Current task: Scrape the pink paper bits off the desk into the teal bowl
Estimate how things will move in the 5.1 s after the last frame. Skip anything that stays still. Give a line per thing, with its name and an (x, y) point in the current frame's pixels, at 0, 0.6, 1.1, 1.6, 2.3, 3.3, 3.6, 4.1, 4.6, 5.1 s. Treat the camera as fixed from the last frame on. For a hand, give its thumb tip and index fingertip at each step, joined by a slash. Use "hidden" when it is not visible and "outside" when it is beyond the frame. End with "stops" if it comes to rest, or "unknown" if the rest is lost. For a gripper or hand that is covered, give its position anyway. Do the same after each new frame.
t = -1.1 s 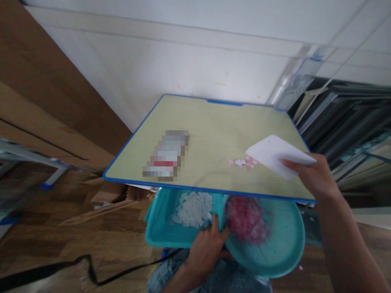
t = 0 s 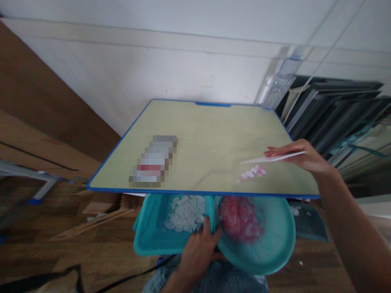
white plastic scraper: (274, 158) (279, 174) (273, 182) (279, 182) (288, 189) (275, 180) (269, 178) (270, 172) (220, 178) (239, 170)
right hand: (281, 162)/(271, 159) (280, 180)/(274, 177) (277, 187)/(269, 184) (284, 187)/(277, 184) (293, 191)/(282, 187) (281, 181)/(268, 179) (273, 177)/(261, 175) (271, 172)/(262, 172) (224, 182)/(217, 184) (239, 175)/(237, 176)

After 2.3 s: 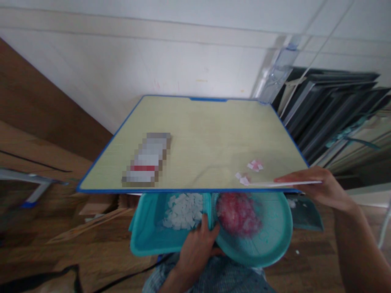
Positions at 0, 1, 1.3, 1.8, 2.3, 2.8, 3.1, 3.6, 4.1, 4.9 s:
white plastic scraper: (283, 183) (271, 175) (265, 173) (266, 167) (215, 175) (234, 166) (242, 171) (279, 162) (278, 168) (270, 168)
pink and white paper bits: (250, 171) (252, 168) (251, 167) (247, 168) hidden hidden hidden (251, 168) (247, 163) (242, 161)
right hand: (289, 185)/(278, 182) (277, 176)/(264, 174) (269, 172)/(257, 170) (267, 168)/(258, 167) (219, 179)/(212, 181) (235, 171)/(232, 173) (245, 177)/(243, 178) (282, 169)/(282, 169) (282, 173)/(276, 171) (274, 173)/(272, 172)

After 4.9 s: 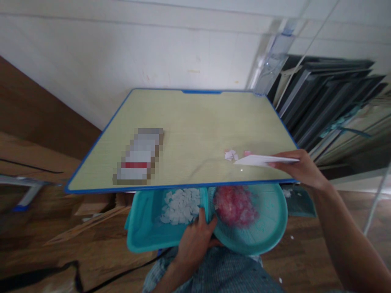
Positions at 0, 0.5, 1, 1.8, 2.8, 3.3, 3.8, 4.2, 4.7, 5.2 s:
white plastic scraper: (265, 160) (266, 171) (280, 180) (285, 170) (203, 176) (255, 156) (267, 162) (275, 158) (258, 162) (250, 161)
pink and white paper bits: (236, 155) (236, 155) (236, 155) (236, 155) (236, 155) (229, 154) stops
right hand: (270, 165)/(267, 164) (271, 174)/(267, 172) (283, 183)/(276, 180) (288, 174)/(280, 170) (208, 177)/(206, 178) (260, 162)/(256, 160) (269, 166)/(265, 166) (276, 165)/(272, 164) (258, 166)/(251, 164) (251, 165)/(244, 162)

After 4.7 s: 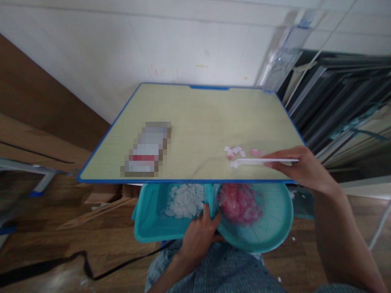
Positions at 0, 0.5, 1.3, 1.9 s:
white plastic scraper: (266, 160) (258, 159) (264, 158) (243, 153)
right hand: (266, 165)/(259, 163) (259, 163)/(251, 160) (263, 163)/(256, 162) (245, 157)/(237, 157)

